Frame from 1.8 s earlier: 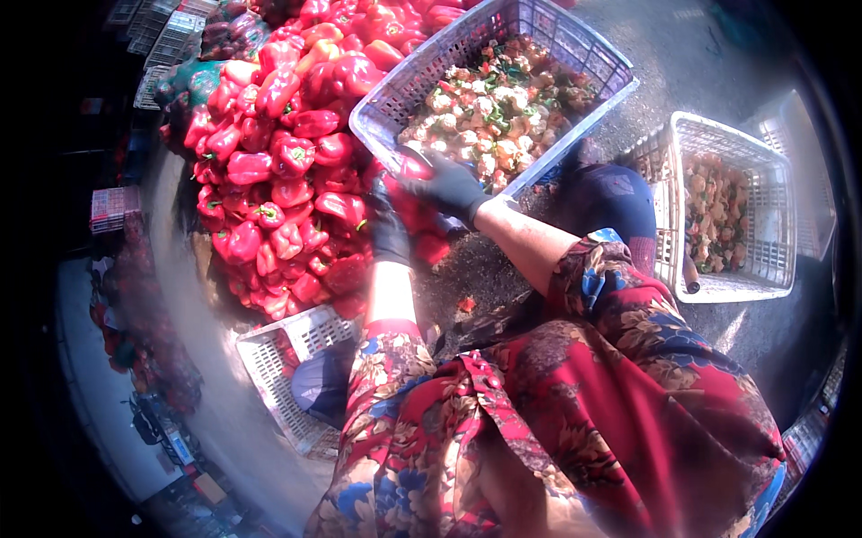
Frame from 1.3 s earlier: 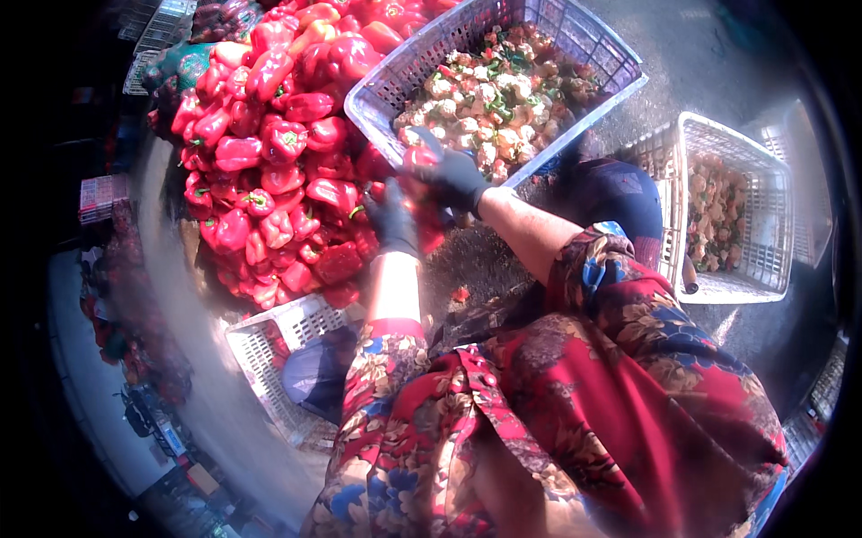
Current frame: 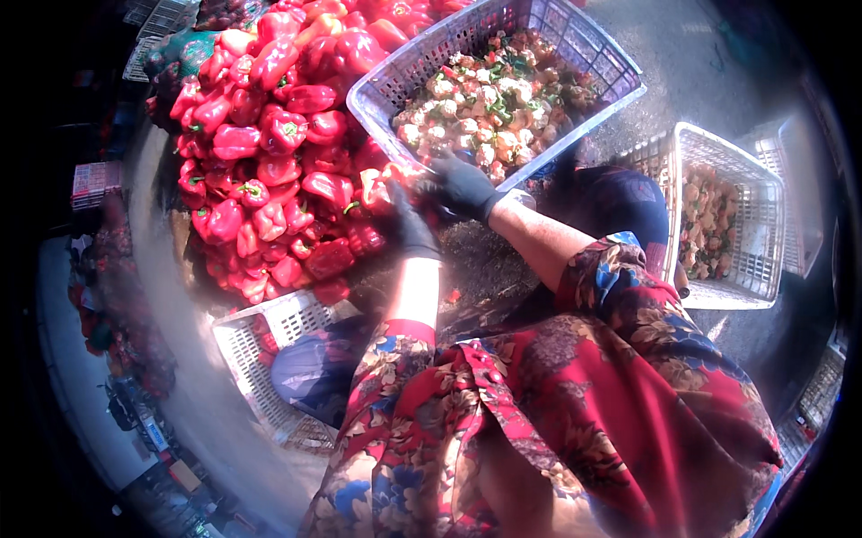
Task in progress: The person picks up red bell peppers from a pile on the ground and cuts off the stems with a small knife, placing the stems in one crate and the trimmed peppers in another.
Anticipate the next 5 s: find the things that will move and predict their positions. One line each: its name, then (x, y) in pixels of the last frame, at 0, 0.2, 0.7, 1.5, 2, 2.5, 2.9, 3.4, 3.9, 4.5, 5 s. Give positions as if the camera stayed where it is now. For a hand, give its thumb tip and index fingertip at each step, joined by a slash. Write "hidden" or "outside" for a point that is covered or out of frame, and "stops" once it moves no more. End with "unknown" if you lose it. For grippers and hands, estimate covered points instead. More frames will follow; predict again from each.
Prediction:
small curved knife: (438, 161) (447, 161) (436, 146) (432, 136) (390, 173) (376, 190) (394, 173) (444, 103) (416, 121) (465, 165) (457, 165)
red bell pepper: (396, 187) (393, 192) (395, 189) (397, 184) (405, 176) (398, 178) (401, 171) (394, 184) (225, 307) (263, 342) (263, 342)
left hand: (387, 185)/(410, 176) (386, 184)/(410, 179) (399, 188)/(416, 182) (359, 186)/(389, 179) (375, 181)/(369, 167) (363, 189)/(384, 177) (369, 195)/(392, 180) (370, 200)/(375, 189) (226, 325)/(229, 318) (418, 238)/(402, 229) (430, 239)/(415, 230)
right hand: (417, 188)/(418, 183) (416, 187)/(419, 181) (424, 174)/(417, 168) (425, 151)/(423, 133) (388, 199)/(388, 192) (383, 203)/(387, 193) (386, 216)/(381, 197) (424, 130)/(430, 106) (409, 137)/(410, 125) (449, 160)/(450, 164) (448, 162)/(446, 169)

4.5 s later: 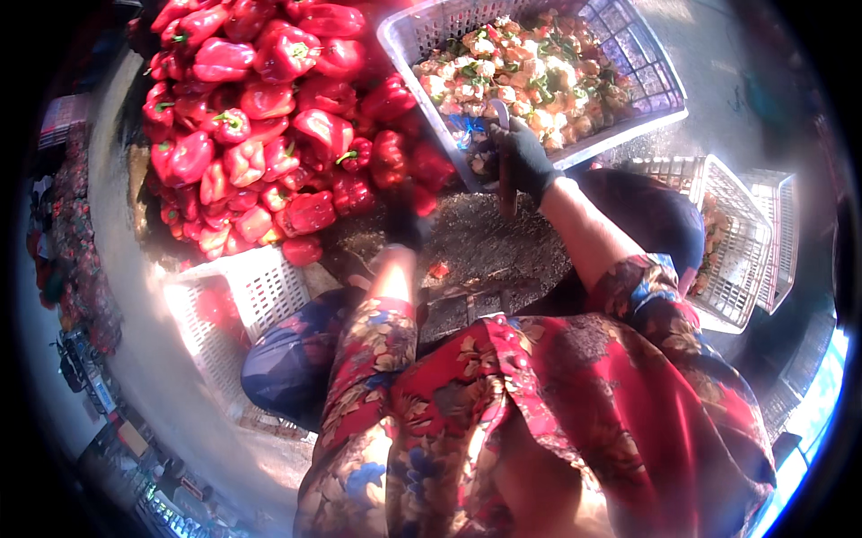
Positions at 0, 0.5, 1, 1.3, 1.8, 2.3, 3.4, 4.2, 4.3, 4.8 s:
small curved knife: (504, 134) (498, 133) (430, 136) (450, 122) hidden hidden (455, 117) hidden hidden hidden
red bell pepper: (423, 200) (421, 195) (407, 168) (443, 147) (448, 149) (450, 142) (444, 128) (445, 123) (451, 119) (436, 133)
left hand: (417, 201)/(400, 187) (425, 203)/(410, 190) (401, 175)/(383, 154) (425, 138)/(404, 123) (426, 120)/(445, 137) (411, 104)/(396, 118) (408, 106)/(403, 124) (405, 112)/(398, 112) (410, 113)/(403, 106) (407, 136)/(401, 122)
right hand: (490, 125)/(485, 130) (490, 127)/(482, 134) (441, 162)/(443, 163) (448, 138)/(447, 142) (442, 180)/(433, 173) (448, 176)/(446, 174) (435, 119)/(446, 120) (435, 114)/(454, 118) (444, 123)/(463, 119) (438, 132)/(451, 132)

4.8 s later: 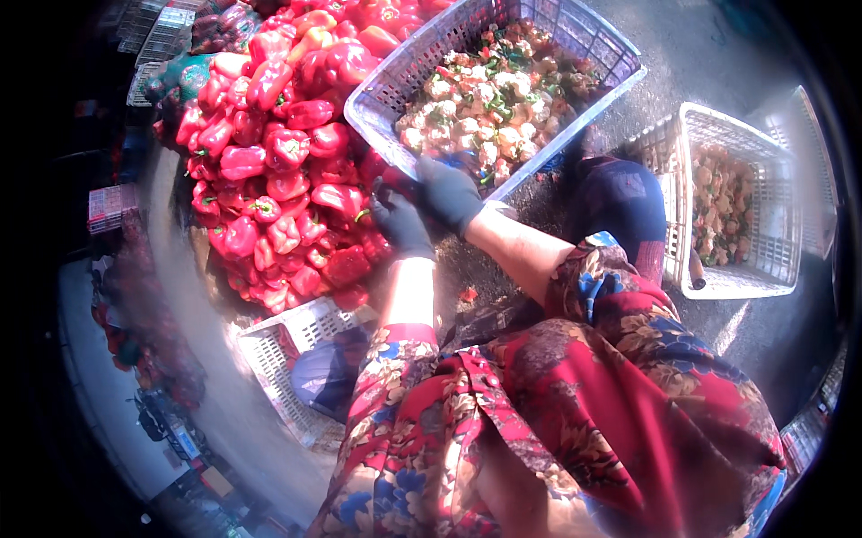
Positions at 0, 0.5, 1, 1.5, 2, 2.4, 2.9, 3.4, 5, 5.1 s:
small curved knife: hidden hidden (405, 159) (425, 144) (439, 154) hidden hidden hidden (444, 131) (452, 130)
red bell pepper: (400, 183) (410, 182) (417, 188) (413, 188) (408, 170) (407, 167) (391, 161) (406, 157) (282, 237) (269, 259)
left hand: (390, 189)/(386, 177) (387, 181)/(380, 172) (395, 174)/(398, 165) (389, 183)/(393, 182) (381, 183)/(401, 178) (382, 165)/(416, 156) (386, 170)/(378, 163) (410, 177)/(390, 152) (289, 246)/(291, 232) (282, 259)/(285, 247)
right hand: (410, 180)/(425, 175) (417, 180)/(426, 175) (400, 180)/(404, 156) (419, 154)/(426, 146) (411, 164)/(442, 152) (414, 171)/(420, 171) (404, 161)/(417, 161) (414, 159)/(421, 165) (413, 131)/(417, 135) (423, 126)/(427, 130)

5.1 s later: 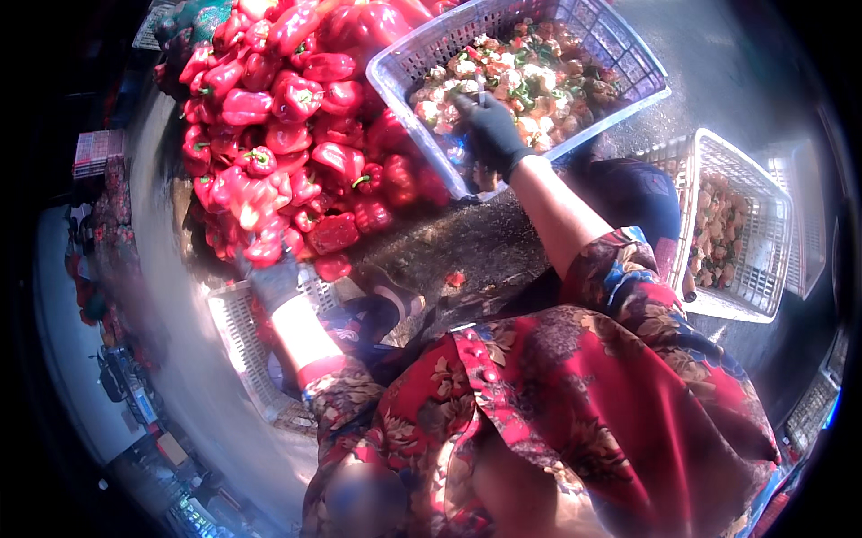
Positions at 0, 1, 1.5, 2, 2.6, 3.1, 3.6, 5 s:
small curved knife: (481, 108) (485, 139) (471, 129) (468, 133) (425, 136) (444, 128) hidden (476, 128)
red bell pepper: (257, 215) (259, 311) stops
red bell pepper: hidden (453, 190) (452, 201) (456, 206) (433, 200) (418, 149) (428, 150) (422, 159)
left hand: (273, 216)/(278, 204) (431, 192)/(438, 194) (415, 199)/(425, 194) (436, 192)/(443, 191) (405, 201)/(420, 196) (424, 158)/(413, 144) (429, 152)/(399, 162) (394, 134)/(396, 136)
right hand: (454, 97)/(453, 103) (469, 138)/(467, 149) (461, 135)/(465, 144) (470, 145)/(466, 155) (437, 145)/(438, 159) (442, 155)/(442, 155) (449, 165)/(450, 171) (462, 161)/(468, 152)

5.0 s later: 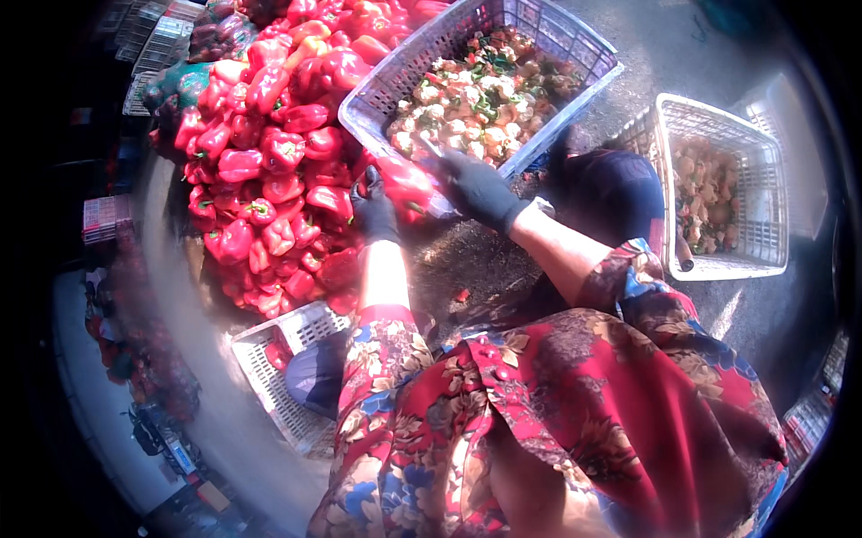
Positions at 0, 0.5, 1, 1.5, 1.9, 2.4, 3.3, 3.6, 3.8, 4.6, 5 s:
small curved knife: (435, 151) (429, 156) (424, 160) (444, 138) (461, 120) (367, 183) (424, 166) (440, 162) (431, 154) (351, 181) (382, 162)
red bell pepper: (405, 188) (412, 187) (400, 197) (411, 199) (409, 201) (374, 215) (277, 352) stops
red bell pepper: (339, 269) (339, 269) (339, 269) (339, 269) (339, 269) (339, 269) (339, 269) (339, 269) (342, 273) (328, 231) (363, 186)
left hand: (369, 170)/(372, 172) (376, 182)/(386, 182) (375, 189)/(381, 189) (412, 190)/(391, 191) (370, 189)/(383, 186) (330, 201)/(340, 202) (315, 267)/(297, 260) (372, 263)/(352, 239) (375, 249)/(358, 240) (320, 229)/(308, 214) (366, 176)/(334, 159)
right hand: (427, 183)/(434, 174) (410, 170)/(436, 172) (418, 188)/(416, 151) (418, 194)/(427, 190) (446, 126)/(446, 133) (385, 201)/(380, 188) (347, 187)/(338, 186) (437, 161)/(443, 170) (430, 168)/(435, 179) (368, 187)/(369, 192) (388, 180)/(390, 173)

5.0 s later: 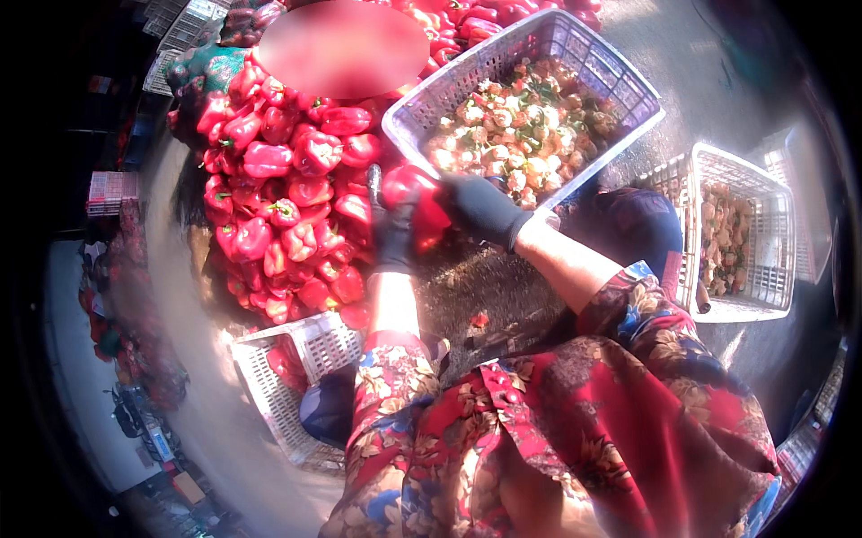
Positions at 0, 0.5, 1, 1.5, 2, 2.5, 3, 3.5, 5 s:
small curved knife: (434, 180) (456, 176) (464, 171) (474, 166) (460, 171) (471, 172) (483, 173) (497, 174) (514, 145)
red bell pepper: (411, 202) (439, 200) (434, 184) (442, 200) (439, 210) (436, 187) (430, 203) (439, 187) (453, 200)
left hand: (414, 192)/(380, 168) (442, 177)/(414, 163) (397, 165)/(411, 165) (412, 174)/(439, 175) (429, 192)/(438, 182) (435, 191)/(395, 191) (419, 215)/(411, 203) (397, 200)/(407, 193) (416, 202)/(406, 204)
right hand: (438, 200)/(440, 193) (467, 204)/(466, 204) (448, 215)/(447, 215) (458, 174)/(469, 170) (441, 194)/(452, 194) (447, 187)/(467, 177) (442, 191)/(452, 182) (469, 187)/(479, 184) (490, 152)/(497, 155)

